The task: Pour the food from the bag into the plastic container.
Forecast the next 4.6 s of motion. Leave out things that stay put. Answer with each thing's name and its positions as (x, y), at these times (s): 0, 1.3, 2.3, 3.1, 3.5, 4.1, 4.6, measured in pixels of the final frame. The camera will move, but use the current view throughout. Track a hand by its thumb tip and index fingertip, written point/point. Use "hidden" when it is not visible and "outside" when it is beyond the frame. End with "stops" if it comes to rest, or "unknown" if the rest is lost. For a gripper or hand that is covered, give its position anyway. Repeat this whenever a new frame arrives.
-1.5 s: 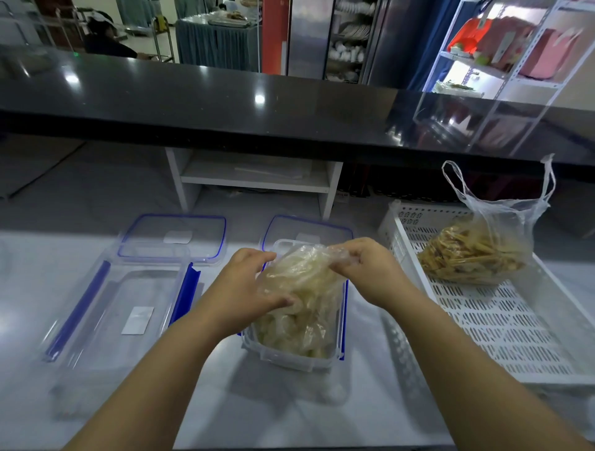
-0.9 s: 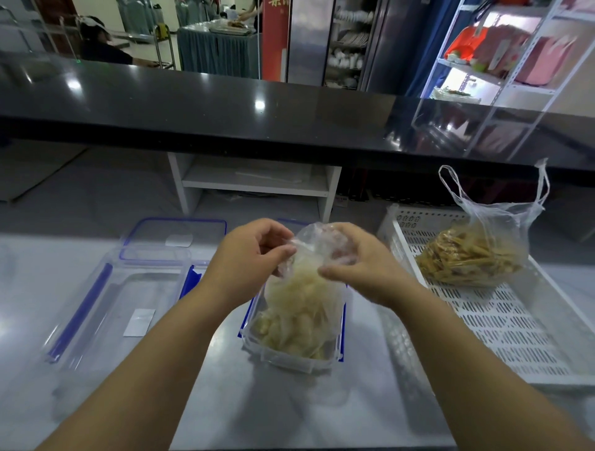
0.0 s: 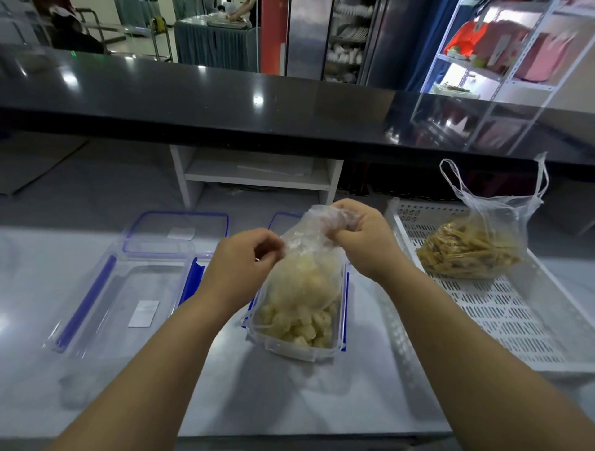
clear plastic bag of pale round snacks: (305, 260) (334, 241) (589, 277) (527, 299) stops
clear plastic bag of yellow sticks: (476, 238) (476, 238) (476, 238) (476, 238) (483, 237) (487, 177) (407, 218)
left hand: (280, 251)/(287, 250) (307, 244)/(298, 215) (459, 268)/(455, 269) (464, 246)/(455, 242) (479, 213)/(486, 219) (480, 142)/(490, 147) (372, 171)/(381, 171)
right hand: (322, 228)/(318, 224) (380, 221)/(379, 213) outside (532, 229)/(533, 221) (501, 229)/(510, 228) (516, 160)/(517, 159) (430, 173)/(433, 174)

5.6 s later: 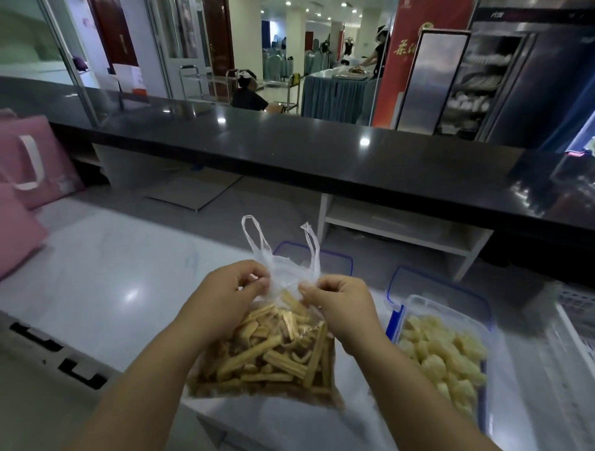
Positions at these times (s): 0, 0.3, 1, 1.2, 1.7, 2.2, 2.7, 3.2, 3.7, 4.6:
clear plastic bag of yellow sticks: (274, 339) (277, 328) (280, 333) (280, 335) (279, 330) (275, 330) (285, 318) (282, 317) (281, 318) (285, 304)
left hand: (267, 278)/(273, 285) (276, 272)/(276, 282) (285, 285)/(282, 301) (279, 287)/(276, 301) (270, 282)/(271, 279) (265, 290)/(262, 296) (281, 285)/(271, 297) (279, 280)/(275, 294) (260, 344)/(285, 295) (268, 309)/(283, 282)
right hand: (299, 282)/(303, 303) (299, 282)/(309, 296) (299, 282)/(306, 299) (297, 282)/(305, 302) (295, 289)/(294, 289) (289, 301)/(312, 288) (300, 294)/(298, 296) (296, 291)/(293, 295) (271, 351)/(294, 293) (291, 314)/(297, 282)

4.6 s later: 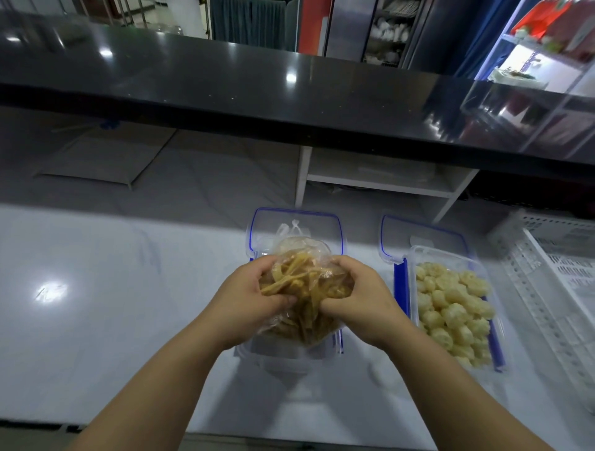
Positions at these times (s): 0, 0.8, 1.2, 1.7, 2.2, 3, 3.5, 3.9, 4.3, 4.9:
clear plastic bag of yellow sticks: (303, 290) (293, 298) (294, 290) (292, 280) (290, 277) (293, 279) (300, 324) (303, 292) (308, 279) (311, 257)
left hand: (290, 303)/(301, 267) (291, 314)/(299, 281) (289, 291)/(292, 253) (291, 276)/(293, 247) (288, 270)/(287, 243) (289, 269)/(285, 248) (295, 317)/(293, 292) (318, 303)/(301, 262) (322, 284)/(307, 251) (326, 259)/(310, 226)
right hand: (318, 302)/(315, 263) (311, 316)/(295, 273) (308, 312)/(296, 264) (299, 295)/(293, 261) (298, 288)/(296, 257) (302, 286)/(301, 264) (311, 334)/(307, 311) (315, 293)/(314, 278) (317, 275)/(315, 258) (320, 251)/(325, 238)

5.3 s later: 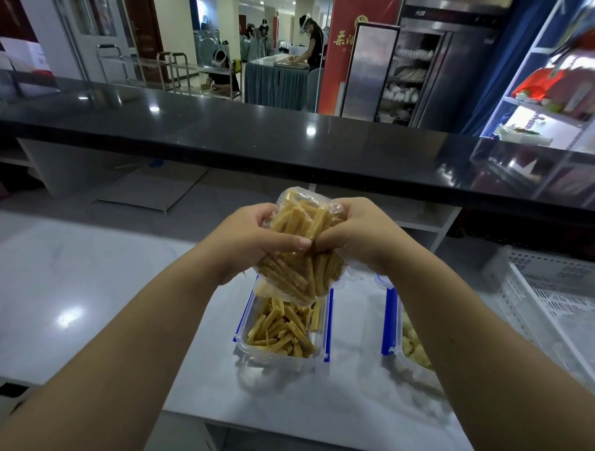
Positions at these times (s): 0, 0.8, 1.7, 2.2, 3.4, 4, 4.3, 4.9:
clear plastic bag of yellow sticks: (301, 245) (296, 287) (294, 290) (298, 283) (297, 279) (296, 286) (296, 279) (295, 291)
left hand: (308, 248)/(304, 222) (292, 285)/(276, 260) (295, 306)/(286, 274) (286, 277)/(286, 264) (278, 273)/(281, 267) (289, 296)/(299, 269) (283, 277)/(292, 258) (266, 293)/(277, 289)
right hand: (309, 243)/(314, 233) (299, 286)/(320, 251) (312, 303)/(299, 259) (308, 283)/(311, 264) (313, 270)/(308, 258) (299, 298)/(298, 267) (302, 281)/(299, 274) (312, 296)/(307, 265)

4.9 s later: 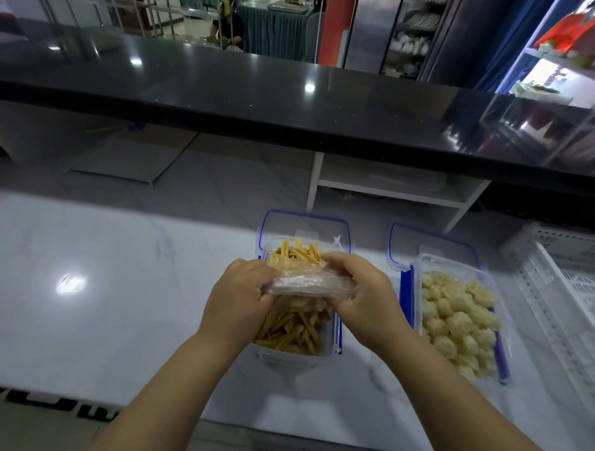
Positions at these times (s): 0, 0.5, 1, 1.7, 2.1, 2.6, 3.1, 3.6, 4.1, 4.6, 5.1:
clear plastic bag of yellow sticks: (303, 284) (297, 295) (304, 283) (301, 279) (303, 280) (305, 278) (304, 267) (304, 272) (306, 269) (300, 280) (306, 265)
left hand: (270, 286)/(282, 281) (278, 318)/(292, 289) (279, 290)/(286, 269) (252, 267)/(275, 259) (275, 264)/(269, 260) (293, 306)/(290, 249) (273, 248)/(284, 235) (263, 286)/(281, 290) (260, 270)/(277, 263) (265, 295)/(275, 297) (263, 270)/(269, 280)
right hand: (323, 289)/(317, 254) (322, 296)/(304, 274) (328, 284)/(314, 266) (323, 292)/(323, 293) (323, 274)/(320, 257) (320, 273)/(307, 273) (326, 255)/(324, 257) (327, 261)/(323, 266) (330, 261)/(327, 267) (312, 295)/(312, 295) (324, 274)/(330, 271)

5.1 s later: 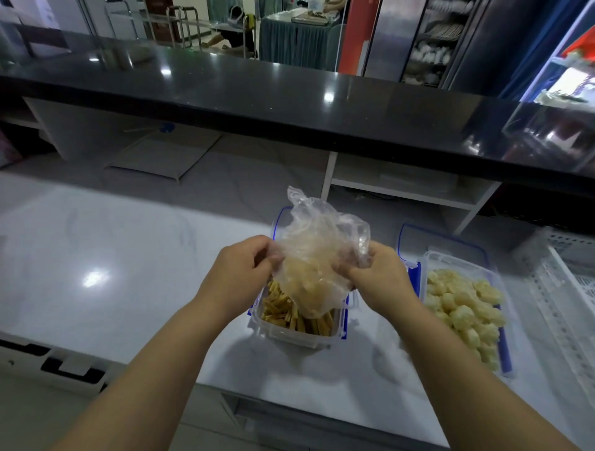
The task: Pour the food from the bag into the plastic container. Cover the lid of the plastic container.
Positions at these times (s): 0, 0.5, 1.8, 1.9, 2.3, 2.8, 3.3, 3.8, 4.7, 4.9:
clear plastic bag of yellow sticks: (316, 255) (308, 258) (477, 230) (502, 233) outside outside outside stops
left hand: (276, 252)/(281, 261) (277, 262)/(277, 244) (423, 217)/(434, 213) (446, 223)/(458, 217) (564, 267)/(568, 270) outside (561, 283)/(549, 285) (375, 291)/(379, 297) (267, 265)/(272, 283) (259, 259)/(272, 272)
right hand: (331, 259)/(337, 256) (333, 265)/(336, 272) (538, 242)/(540, 246) (564, 255)/(564, 255) outside outside outside (442, 283)/(440, 270) (345, 291)/(333, 282) (341, 284)/(331, 272)

